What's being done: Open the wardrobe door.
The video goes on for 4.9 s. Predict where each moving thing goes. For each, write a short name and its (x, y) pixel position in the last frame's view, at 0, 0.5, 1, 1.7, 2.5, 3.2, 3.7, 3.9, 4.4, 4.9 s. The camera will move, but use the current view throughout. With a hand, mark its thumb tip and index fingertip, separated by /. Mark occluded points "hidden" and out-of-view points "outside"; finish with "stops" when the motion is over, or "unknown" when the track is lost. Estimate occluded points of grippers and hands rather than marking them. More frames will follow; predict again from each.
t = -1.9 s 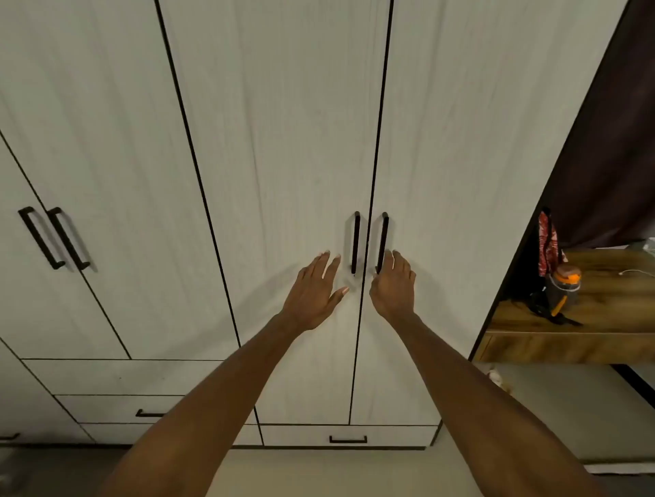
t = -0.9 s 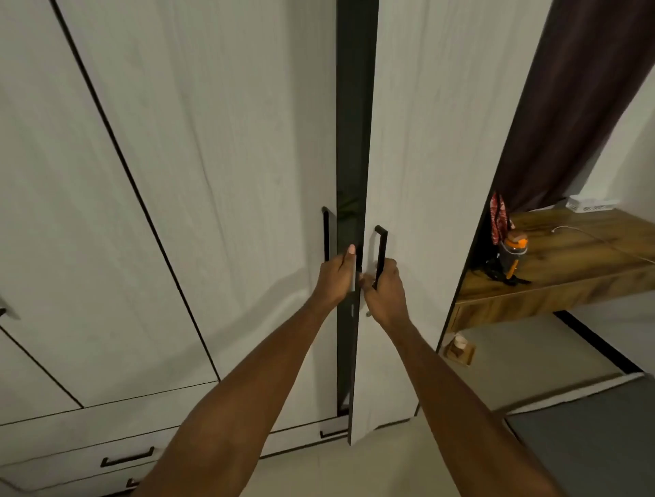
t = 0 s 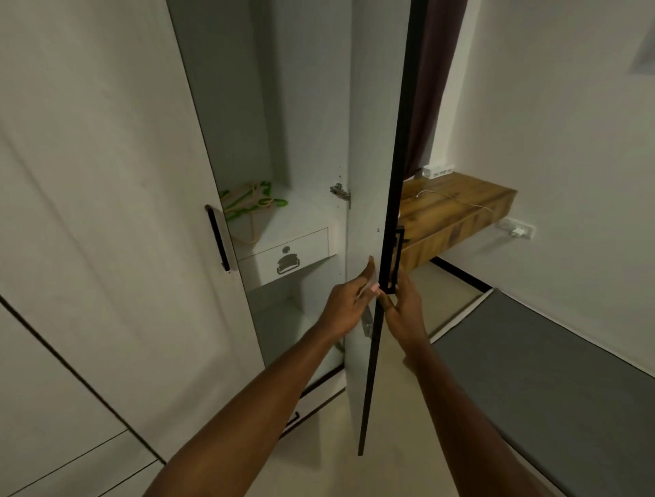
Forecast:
pale wood wardrobe door with black handle (right-hinged): (377, 205) (419, 197) (421, 197) (421, 198) (385, 245) (385, 245) (385, 245) (385, 245) (385, 245) hidden
pale wood wardrobe door with black handle (left-hinged): (118, 246) (118, 246) (118, 246) (118, 246) (118, 246) (169, 192) (187, 218) (191, 227) (138, 301) outside
left hand: (379, 283)/(375, 263) (441, 287)/(439, 243) (460, 278)/(449, 233) (454, 270)/(448, 232) (279, 278)/(263, 255) (212, 223)/(219, 235) (219, 232)/(226, 244) (220, 251)/(226, 262) (166, 339)/(183, 353) outside/(11, 468)
right hand: (381, 286)/(389, 264) (457, 264)/(456, 246) (474, 247)/(471, 230) (474, 243)/(470, 229) (364, 286)/(366, 278) (232, 238)/(220, 241) (236, 245)/(221, 251) (242, 260)/(226, 266) (201, 353)/(180, 347) outside/(46, 427)

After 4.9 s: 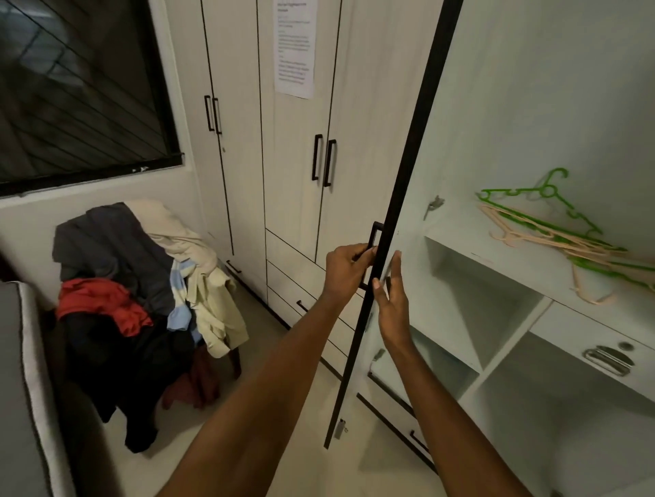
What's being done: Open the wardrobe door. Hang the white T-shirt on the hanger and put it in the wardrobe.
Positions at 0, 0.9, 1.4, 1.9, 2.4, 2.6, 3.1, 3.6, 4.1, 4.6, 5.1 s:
pale wood wardrobe door with black handle (left-hinged): (394, 205) (381, 177) (380, 176) (357, 198) stops
off-white T-shirt: (172, 234) (172, 234) (172, 234) (172, 234) (172, 234) (172, 234) (172, 234) (172, 234) (172, 234) (172, 234) (165, 222)
left hand: (373, 249)/(378, 252) (319, 216)/(325, 217) (317, 218)/(324, 222) (243, 277)/(243, 276) (102, 351)/(103, 351) (81, 358)/(75, 356) (87, 316)/(73, 316) (120, 260)/(114, 267) (125, 242)/(124, 250) (126, 225)/(124, 232) (128, 226)/(125, 223)
right hand: (374, 276)/(396, 252) (315, 245)/(343, 228) (315, 246)/(343, 227) (271, 301)/(280, 279) (199, 351)/(207, 329) (175, 353)/(186, 334) (162, 306)/(173, 300) (182, 267)/(192, 272) (162, 249)/(169, 248) (149, 236)/(158, 228) (163, 213)/(161, 215)

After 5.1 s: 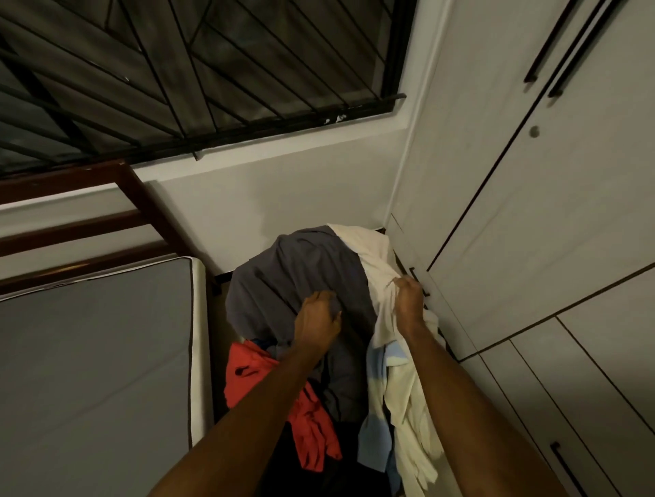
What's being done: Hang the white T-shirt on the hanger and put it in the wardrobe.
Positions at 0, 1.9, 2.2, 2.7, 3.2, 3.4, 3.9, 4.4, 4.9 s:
off-white T-shirt: (384, 277) outside outside outside hidden hidden hidden hidden hidden
left hand: (341, 314)/(334, 298) outside outside unknown
right hand: (396, 282)/(392, 286) outside unknown

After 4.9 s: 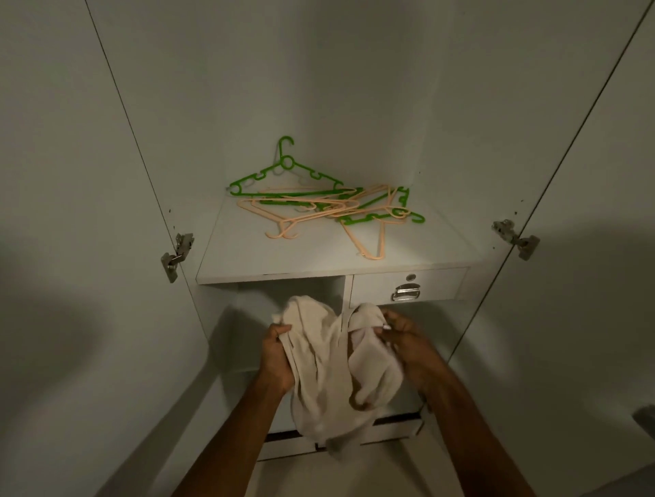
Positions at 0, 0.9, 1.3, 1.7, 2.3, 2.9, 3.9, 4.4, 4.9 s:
off-white T-shirt: (336, 369) (377, 361) (356, 355) (347, 339) (313, 328) (323, 296) (307, 303) (309, 310) (294, 339)
peach plastic hanger: (307, 210) (307, 210) (307, 210) (307, 210) (307, 210) (316, 202) (312, 203) (330, 149) (376, 210)
left hand: (295, 326)/(310, 321) (359, 294)/(356, 290) (328, 278)/(328, 272) (314, 262)/(317, 277) (323, 242)/(321, 253) (306, 230)/(309, 239) (302, 235)/(307, 243) (297, 232)/(303, 243) (274, 247)/(280, 265)
right hand: (374, 333)/(366, 316) (407, 304)/(399, 291) (411, 292)/(411, 287) (394, 310)/(386, 300) (381, 264)/(377, 261) (339, 225)/(331, 214) (327, 207)/(326, 208) (341, 186)/(338, 205) (349, 260)/(338, 269)

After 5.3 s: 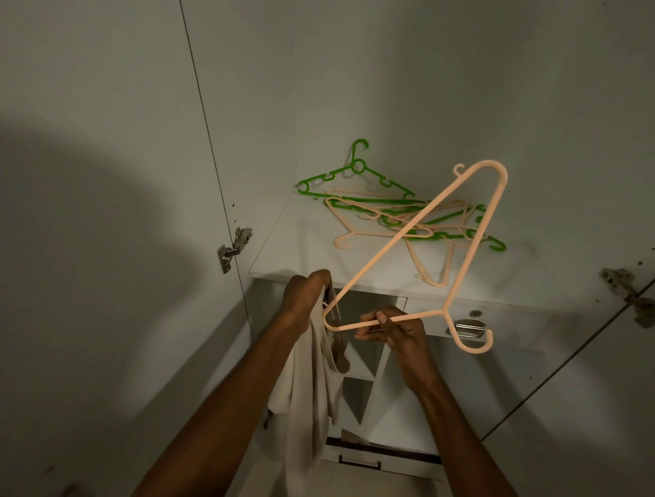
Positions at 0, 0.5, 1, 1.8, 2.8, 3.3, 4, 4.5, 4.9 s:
off-white T-shirt: (307, 384) (298, 385) (301, 390) (314, 376) (338, 394) (350, 395) (348, 379) (352, 371) (367, 363)
peach plastic hanger: (430, 268) (350, 304) (330, 323) (350, 330) (349, 337) (356, 335) (365, 310) (362, 302) (370, 287)
left hand: (329, 281)/(332, 295) (314, 265)/(317, 269) (325, 281)/(330, 288) (315, 304)/(317, 297) (334, 294)/(314, 311) (346, 310)/(323, 332) (322, 309)/(333, 299) (307, 299)/(325, 285) (315, 288)/(329, 270)
right hand: (380, 315)/(365, 317) (346, 345)/(338, 343) (351, 336)/(352, 323) (430, 315)/(409, 326) (350, 301)/(343, 302) (368, 298)/(362, 300) (404, 325)/(404, 301) (447, 335)/(445, 322) (449, 311)/(444, 297)

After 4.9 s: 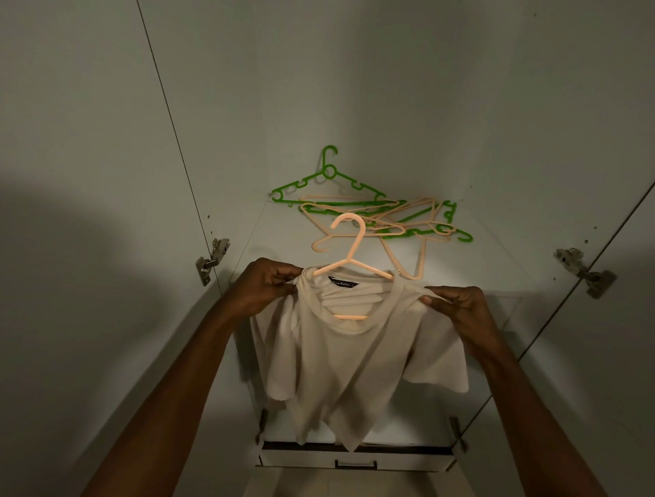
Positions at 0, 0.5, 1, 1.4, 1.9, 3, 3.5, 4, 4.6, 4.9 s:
off-white T-shirt: (353, 359) (378, 377) (377, 365) (375, 362) (380, 367) (360, 356) (357, 341) (399, 332) (458, 233) (501, 159)
peach plastic hanger: (350, 284) (369, 291) (389, 274) (384, 276) (388, 279) (383, 259) (385, 254) (412, 212) (498, 87) (546, 3)
left hand: (297, 291)/(309, 272) (294, 303)/(305, 286) (298, 308)/(298, 293) (283, 292)/(295, 290) (301, 302)/(306, 290) (307, 259)/(314, 249) (308, 247)/(315, 236) (325, 231)/(326, 221) (374, 117)/(370, 116) (412, 46)/(406, 46)
right hand: (425, 301)/(420, 288) (449, 300)/(443, 289) (469, 290)/(462, 280) (466, 288)/(459, 280) (471, 293)/(463, 284) (461, 294)/(457, 282) (457, 284)/(452, 291) (519, 233)/(506, 243) (641, 108)/(623, 121) outside

